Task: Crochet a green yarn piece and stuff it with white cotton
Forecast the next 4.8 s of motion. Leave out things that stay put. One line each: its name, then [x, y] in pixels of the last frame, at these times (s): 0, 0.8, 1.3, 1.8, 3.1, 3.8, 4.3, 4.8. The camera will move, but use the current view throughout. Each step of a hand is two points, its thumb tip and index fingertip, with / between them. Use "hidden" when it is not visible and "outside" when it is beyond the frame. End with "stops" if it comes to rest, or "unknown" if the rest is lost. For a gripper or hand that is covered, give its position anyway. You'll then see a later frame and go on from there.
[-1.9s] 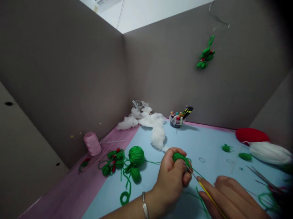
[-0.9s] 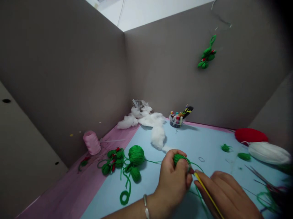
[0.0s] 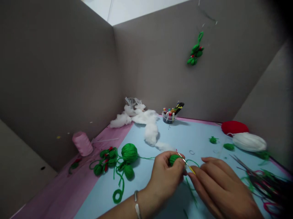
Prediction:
yellow-handled crochet hook: [195, 173] [202, 197] [202, 184] [224, 177] [206, 186] [215, 178] [211, 182] [226, 178]
green crochet piece with white stuffing: [175, 160] [188, 175] [177, 160] [178, 161] [182, 168] [177, 166] [176, 167] [178, 169]
left hand: [185, 159]/[185, 159] [193, 175]/[195, 181] [182, 160]/[185, 161] [184, 162]/[183, 160] [188, 172]/[183, 168] [183, 167]/[177, 164] [181, 168]/[174, 168] [183, 171]/[175, 168]
right hand: [195, 176]/[189, 175] [182, 190]/[192, 170] [193, 174]/[187, 177] [204, 168]/[197, 172] [194, 176]/[188, 169] [203, 179]/[196, 169] [198, 178]/[192, 172] [207, 178]/[201, 172]

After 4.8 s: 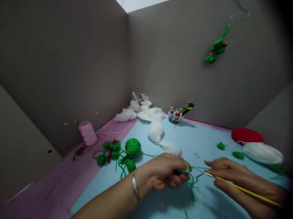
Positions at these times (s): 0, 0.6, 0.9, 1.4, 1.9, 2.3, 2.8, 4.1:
yellow-handled crochet hook: [238, 187] [238, 186] [223, 182] [245, 192] [245, 198] [233, 194] [231, 191] hidden
green crochet piece with white stuffing: [185, 170] [185, 174] [187, 175] [190, 179] [193, 193] [191, 170] [192, 167] [190, 172]
left hand: [191, 173]/[182, 169] [192, 178]/[182, 173] [195, 180]/[188, 175] [196, 182]/[184, 176] [203, 205]/[193, 198] [203, 178]/[198, 174] [200, 178]/[198, 167] [190, 175]/[201, 178]
right hand: [215, 184]/[208, 177] [212, 182]/[206, 178] [209, 173]/[200, 179] [220, 189]/[211, 182] [231, 203]/[212, 202] [208, 183]/[202, 183] [205, 175]/[203, 176] unknown

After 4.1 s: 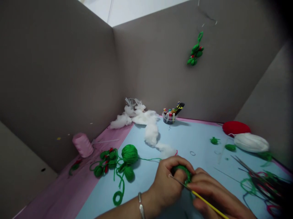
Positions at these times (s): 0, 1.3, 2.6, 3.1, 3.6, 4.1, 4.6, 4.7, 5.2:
green crochet piece with white stuffing: [183, 172] [179, 162] [178, 161] stops
left hand: [183, 175]/[193, 176] [185, 164]/[185, 158] [184, 165]/[183, 159] [185, 163]/[181, 159] [183, 164]/[183, 159] [183, 161]/[182, 158] stops

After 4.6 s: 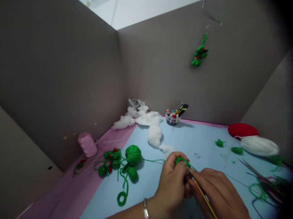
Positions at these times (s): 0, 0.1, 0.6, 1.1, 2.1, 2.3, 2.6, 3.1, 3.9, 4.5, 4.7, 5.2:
yellow-handled crochet hook: [202, 192] [202, 191] [204, 192] [204, 193] [203, 189] [211, 200] [209, 192] [208, 184] [206, 188] [226, 184] [220, 182] [225, 186]
green crochet piece with white stuffing: [182, 162] [182, 162] [182, 162] [182, 162] [182, 165] [193, 177] [185, 167] [178, 162] [182, 164] [180, 162] [186, 174] [183, 175]
left hand: [189, 164]/[185, 161] [189, 165]/[185, 161] [190, 165]/[185, 160] [190, 165]/[185, 162] [189, 165]/[192, 163] [197, 181]/[204, 188] [191, 171]/[197, 171] [185, 163]/[189, 163] [185, 167]/[188, 172] [182, 166]/[188, 167] [194, 175]/[194, 172] [187, 181]/[190, 179]
right hand: [194, 184]/[189, 173] [195, 185]/[189, 176] [195, 187]/[187, 176] [197, 185]/[187, 173] [191, 176]/[195, 163] [191, 190]/[190, 165] [190, 182]/[195, 157] [195, 177]/[194, 173] [193, 175]/[191, 175] [201, 174]/[194, 171] [203, 171]/[197, 178] [213, 190]/[197, 177]

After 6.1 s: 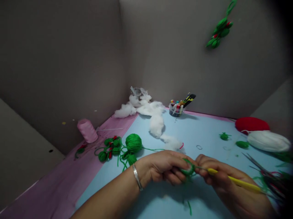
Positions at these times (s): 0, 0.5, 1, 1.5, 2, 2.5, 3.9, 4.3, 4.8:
yellow-handled crochet hook: [229, 178] [226, 183] [218, 183] [209, 180] [212, 190] [217, 181] [231, 187] [233, 187] [255, 194]
green crochet piece with white stuffing: [188, 168] [186, 154] [183, 151] [185, 153] [192, 166] [181, 153] [188, 177] [184, 183] [184, 185]
left hand: [194, 176]/[196, 171] [189, 159]/[193, 156] [189, 156]/[191, 152] [190, 158]/[193, 155] [196, 173]/[195, 177] [184, 158]/[189, 160] [197, 183]/[197, 184] [191, 190]/[190, 191] [188, 190]/[186, 193]
right hand: [215, 173]/[200, 177] [205, 168]/[200, 167] [200, 175]/[197, 167] [195, 171]/[193, 167] [188, 180]/[190, 154] [198, 169]/[191, 157] [216, 188]/[204, 185] [218, 190]/[208, 191] [228, 188]/[213, 194]

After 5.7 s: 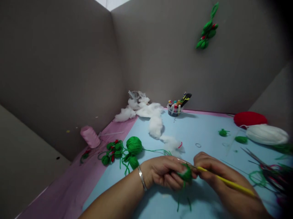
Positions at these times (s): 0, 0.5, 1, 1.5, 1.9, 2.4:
yellow-handled crochet hook: [221, 179] [216, 170] [210, 167] [222, 171] [230, 184] [238, 203]
green crochet piece with white stuffing: [185, 175] [187, 159] [184, 157] [185, 154] [191, 166] [198, 179]
left hand: [190, 177]/[191, 176] [191, 161]/[191, 161] [190, 159]/[190, 160] [194, 155]/[193, 158] [199, 168]/[202, 166] [203, 192]/[211, 180]
right hand: [201, 171]/[196, 177] [196, 161]/[197, 171] [195, 160]/[190, 165] [208, 162]/[198, 174] [201, 165]/[193, 158] [206, 176]/[206, 180]

